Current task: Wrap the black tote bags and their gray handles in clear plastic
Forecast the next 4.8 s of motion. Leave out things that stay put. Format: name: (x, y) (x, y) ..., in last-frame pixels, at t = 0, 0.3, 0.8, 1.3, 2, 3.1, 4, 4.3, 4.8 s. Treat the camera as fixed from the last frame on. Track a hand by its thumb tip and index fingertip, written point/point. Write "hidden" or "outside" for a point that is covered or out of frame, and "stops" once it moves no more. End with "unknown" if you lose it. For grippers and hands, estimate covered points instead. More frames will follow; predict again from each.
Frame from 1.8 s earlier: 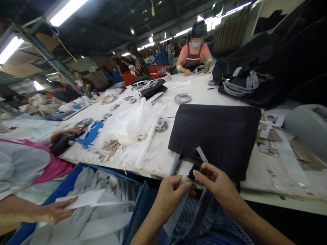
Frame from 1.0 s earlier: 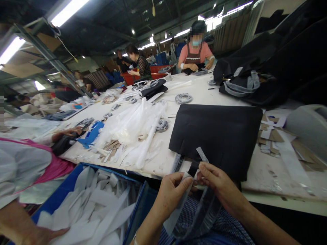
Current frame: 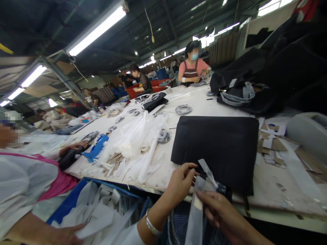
translucent plastic strap sleeve: (196, 211) (195, 212) (188, 149) (192, 138) (191, 144) (197, 151) stops
left hand: (195, 170)/(199, 167) (192, 194)/(201, 181) (197, 162)/(200, 162) (200, 145)/(203, 149) (192, 139)/(192, 138) (199, 148)/(198, 147) (189, 142)/(191, 140) (194, 146)/(195, 153) (192, 145)/(191, 145)
right hand: (196, 189)/(200, 207) (201, 178)/(200, 190) (198, 168)/(196, 156) (197, 156)/(195, 160) (197, 158)/(193, 152) (199, 156)/(197, 148) (197, 158)/(192, 152) stops

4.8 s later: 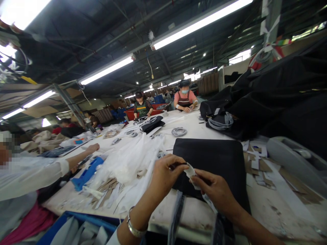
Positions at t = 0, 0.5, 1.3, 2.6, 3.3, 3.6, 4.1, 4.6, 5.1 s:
black tote bag with gold clasp: (212, 167) (212, 167) (212, 167) (212, 167) (212, 167) (212, 167) (212, 167) (212, 167) (203, 167)
translucent plastic strap sleeve: (192, 174) (186, 171) (195, 199) (197, 224) (202, 205) (202, 202) (203, 197) (203, 193) (200, 192)
left hand: (187, 165)/(186, 165) (170, 144)/(170, 147) (176, 202)/(179, 209) outside outside outside (205, 214)/(210, 206) (208, 214)/(210, 204) (207, 211)/(209, 201)
right hand: (192, 178)/(188, 172) (195, 188)/(193, 190) (205, 196)/(196, 185) (212, 217)/(190, 204) (209, 231)/(194, 227) (213, 231)/(196, 221) outside/(205, 238) (244, 195)/(253, 184) (226, 188)/(221, 189)

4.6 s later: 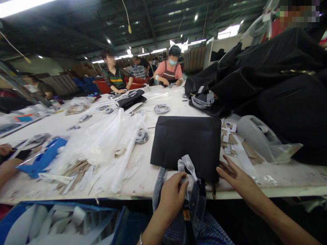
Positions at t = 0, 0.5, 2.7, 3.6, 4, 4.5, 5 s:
black tote bag with gold clasp: (186, 144) (184, 143) (157, 148) (150, 149) (150, 152) (153, 152) (155, 152)
translucent plastic strap sleeve: (182, 167) (180, 166) (196, 153) (181, 158) (174, 160) stops
left hand: (185, 183)/(187, 175) (185, 181)/(187, 172) (194, 203)/(196, 213) (183, 164)/(182, 168) (171, 162)/(173, 165) (161, 164)/(165, 162) (162, 159)/(165, 150)
right hand: (217, 166)/(223, 155) (204, 162)/(198, 162) (216, 152)/(215, 152) (175, 144)/(169, 140) (155, 138)/(158, 144) (161, 147)/(158, 145) (191, 176)/(182, 168)

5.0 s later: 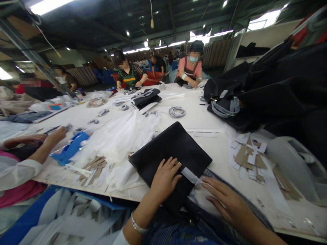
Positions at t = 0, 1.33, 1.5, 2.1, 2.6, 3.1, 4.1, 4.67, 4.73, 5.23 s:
black tote bag with gold clasp: (170, 163) (171, 169) (171, 168) (207, 65) (210, 169) (209, 167) (203, 176) (194, 168) (195, 167) (201, 175)
translucent plastic strap sleeve: (191, 176) (194, 178) (194, 176) (195, 156) (197, 139) (196, 140) (193, 146) stops
white foam roll: hidden hidden hidden hidden hidden hidden hidden (133, 166) (134, 165) (161, 103)
left hand: (177, 172)/(181, 163) (140, 167)/(133, 160) (141, 166)/(136, 162) (110, 93)/(120, 87) (169, 177)/(165, 165) (176, 179)/(173, 166) (206, 189)/(204, 170) (205, 189)/(202, 172) (205, 189)/(202, 172) (202, 180)/(199, 165)
right hand: (208, 199)/(199, 187) (193, 146)/(193, 141) (189, 143)/(190, 143) (250, 64)/(255, 54) unknown

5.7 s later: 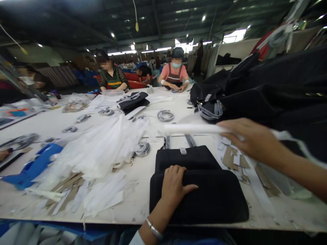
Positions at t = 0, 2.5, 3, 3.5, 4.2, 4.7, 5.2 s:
black tote bag with gold clasp: (197, 184) hidden (189, 168) (193, 175) (193, 185) (193, 184) (204, 172)
translucent plastic strap sleeve: (183, 151) (183, 151) (183, 151) (183, 151) (183, 151) (183, 151) (178, 140)
left hand: (198, 188)/(186, 172) (136, 161)/(136, 162) (170, 190)/(167, 177) (160, 182)/(155, 177) (196, 188)/(198, 176) (200, 189)/(196, 174) (200, 178)/(194, 157)

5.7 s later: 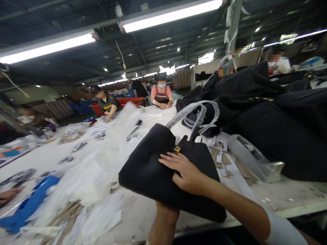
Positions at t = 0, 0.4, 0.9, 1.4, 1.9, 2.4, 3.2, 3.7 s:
black tote bag with gold clasp: (171, 170) (183, 187) (189, 191) (187, 186) stops
left hand: (161, 177)/(167, 167) (176, 192)/(179, 185) (126, 224)/(135, 220) (130, 205)/(129, 207) (173, 166)/(170, 156) (177, 179)/(188, 173) (184, 192)/(187, 181) (175, 197)/(186, 188)
right hand: (178, 176)/(159, 160) (186, 195)/(168, 186) (179, 209)/(167, 195) (180, 207)/(169, 199) (183, 207)/(173, 205) (187, 219)/(178, 221) (187, 221)/(183, 224) (188, 223)/(184, 225)

